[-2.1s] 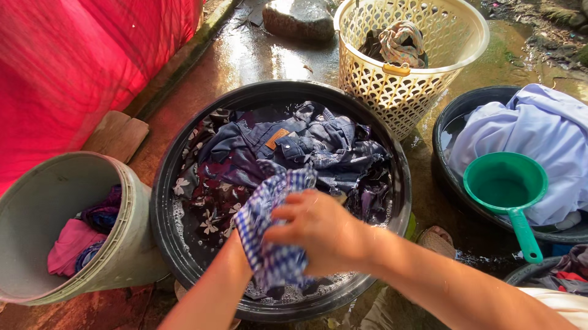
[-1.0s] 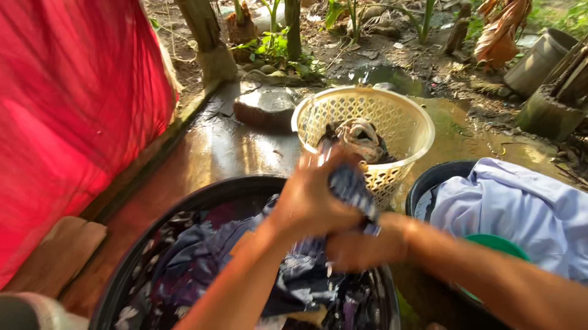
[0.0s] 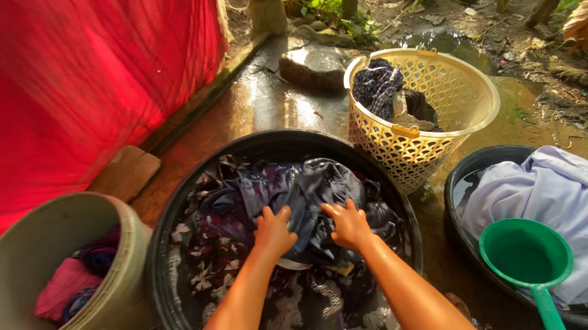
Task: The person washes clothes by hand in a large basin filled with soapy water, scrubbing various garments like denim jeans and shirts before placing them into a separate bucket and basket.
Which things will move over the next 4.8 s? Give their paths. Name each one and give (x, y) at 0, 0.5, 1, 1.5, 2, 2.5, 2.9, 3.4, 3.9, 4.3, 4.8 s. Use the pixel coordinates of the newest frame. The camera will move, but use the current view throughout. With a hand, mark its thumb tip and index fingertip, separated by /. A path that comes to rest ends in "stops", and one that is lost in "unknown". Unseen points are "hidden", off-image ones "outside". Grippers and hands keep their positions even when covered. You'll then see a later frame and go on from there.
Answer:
dark blue denim jeans: (299, 202) (277, 285) outside (287, 236) (298, 211) (296, 222) (223, 327) hidden (331, 109) (357, 186) (341, 237)
left hand: (293, 236)/(288, 211) (253, 262)/(243, 266) (141, 253)/(129, 199) (269, 289)/(279, 244) (283, 287)/(280, 250) (262, 293)/(282, 274) (302, 201)/(289, 191) (289, 279)/(234, 201) (289, 160)/(266, 151) (250, 93)/(269, 87) (305, 94)/(319, 90)
right hand: (335, 231)/(323, 204) (338, 248)/(367, 252) (389, 209)/(376, 182) (323, 273)/(347, 236) (323, 273)/(344, 240) (341, 248)/(336, 242) (284, 256)/(290, 208) (213, 109)/(239, 82) unknown

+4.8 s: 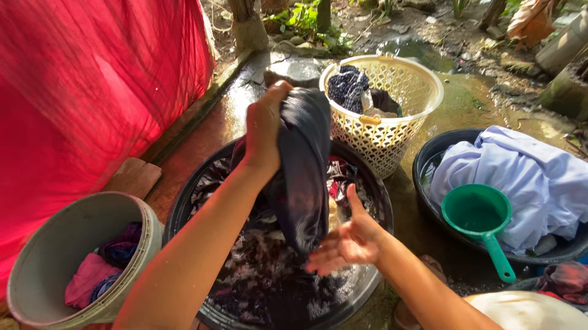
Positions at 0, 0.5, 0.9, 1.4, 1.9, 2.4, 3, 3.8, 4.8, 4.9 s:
dark blue denim jeans: (301, 165) (276, 208) (276, 203) (287, 221) (285, 196) (285, 191) (283, 192) (310, 180) (301, 218) (297, 227)
left hand: (282, 94)/(293, 91) (252, 200)/(247, 190) (237, 228)/(224, 202) (281, 256)/(295, 256) (252, 230)/(275, 224) (266, 219)/(240, 185) (226, 199)/(222, 192) (304, 193)/(330, 205) (269, 163)/(276, 163) (280, 172)/(278, 167)
right hand: (352, 185)/(321, 243) (330, 177)/(311, 174) (324, 172)/(316, 172) (303, 184)/(293, 190) (310, 158)/(298, 162) (324, 158)/(301, 161) (318, 164)/(299, 166) (326, 184)/(306, 177) (289, 214)/(281, 209) (280, 227)/(273, 213)

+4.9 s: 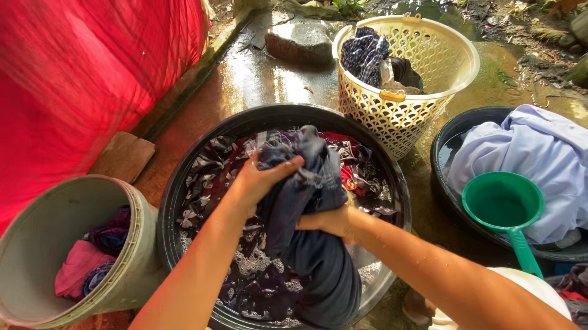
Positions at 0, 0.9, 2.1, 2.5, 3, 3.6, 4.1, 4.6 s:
dark blue denim jeans: (311, 220) (346, 117) (425, 71) stops
tan and black garment: (309, 222) (309, 222) (307, 218) (294, 257) (307, 264) (311, 275) (310, 264) (329, 247)
left hand: (293, 160)/(289, 153) (273, 165)/(246, 154) (280, 259)/(264, 239) (271, 243)/(271, 226) (296, 238)/(291, 211) (277, 265)/(269, 251) (301, 209)/(285, 187) (311, 298)/(302, 259)
right hand: (293, 222)/(283, 205) (332, 159)/(354, 109) (323, 225)/(325, 205) (330, 282)/(310, 266) (329, 275)/(326, 269) (329, 261)/(324, 248) (300, 256)/(297, 179) (322, 284)/(321, 253)

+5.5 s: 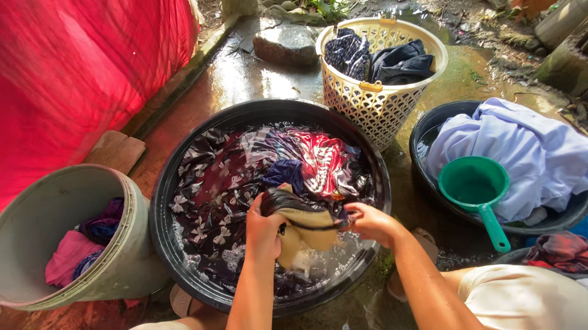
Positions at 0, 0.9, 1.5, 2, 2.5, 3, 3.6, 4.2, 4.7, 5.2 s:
tan and black garment: (301, 225) (295, 203) (295, 216) (291, 229) (259, 203) (107, 222) (99, 228) stops
small navy blue garment: (284, 174) (284, 174) (284, 174) (284, 174) (284, 174) (284, 174) (290, 225) (289, 210) (279, 221) (285, 237)
left hand: (288, 211)/(284, 185) (241, 212)/(278, 191) (275, 206)/(283, 200) (291, 212)/(301, 210) (218, 198)/(235, 196) (122, 208)/(84, 218) (292, 269)/(287, 260) (263, 209)/(274, 209) (256, 196)/(262, 197) (280, 213)/(293, 217)
right hand: (343, 229)/(340, 207) (304, 211)/(305, 178) (311, 194)/(302, 196) (282, 237)/(284, 224) (291, 212)/(292, 194) (314, 254)/(309, 242) (319, 271)/(313, 258) (303, 217)/(304, 204) (301, 206)/(292, 212) (279, 232)/(280, 222)

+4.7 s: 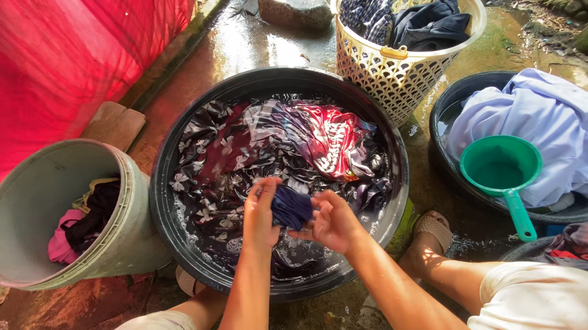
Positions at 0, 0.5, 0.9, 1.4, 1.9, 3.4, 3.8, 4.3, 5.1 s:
small navy blue garment: (291, 207) (296, 222) (350, 159) (383, 6) stops
red and white printed garment: (328, 138) (328, 138) (328, 138) (326, 143) (299, 162) (307, 202) (308, 186) (361, 99) (291, 184)
left hand: (267, 181)/(273, 182) (291, 197)/(304, 202) (296, 199)/(316, 209) (315, 226)/(313, 229) (296, 192)/(290, 195) (283, 237)/(299, 224) (294, 144)/(303, 105) (324, 161)/(318, 149) (253, 194)/(277, 181)
right hand: (315, 193)/(305, 198) (291, 219)/(292, 209) (371, 143)/(364, 148) (341, 201)/(342, 184) (318, 193)/(305, 191) (334, 234)/(334, 232) (310, 171)/(303, 125) (399, 4)/outside (303, 190)/(313, 166)

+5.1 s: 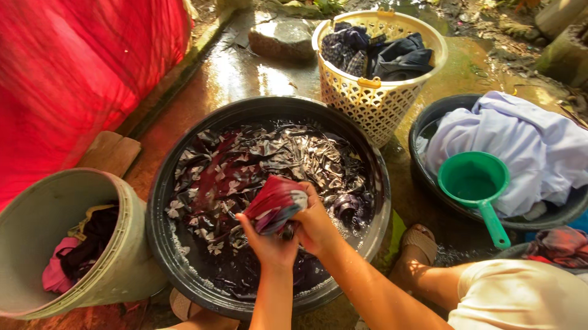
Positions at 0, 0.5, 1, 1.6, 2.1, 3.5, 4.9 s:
red and white printed garment: (276, 204) (286, 205) (294, 241) (206, 220) (95, 238) stops
dark garment with white bow print: (216, 188) (216, 188) (216, 188) (216, 188) (245, 196) (249, 203) (297, 167)
left hand: (238, 215)/(261, 201) (257, 194)/(260, 187) (298, 213)/(308, 213) (204, 195)/(194, 191) (228, 230)/(222, 196) (259, 261)/(261, 237) (283, 145)/(288, 143)
right hand: (287, 209)/(295, 186) (303, 182)/(301, 184) (289, 247)/(283, 236) (295, 235)/(298, 211) (326, 196)/(321, 192) (312, 259)/(305, 242) (284, 242)/(301, 190)

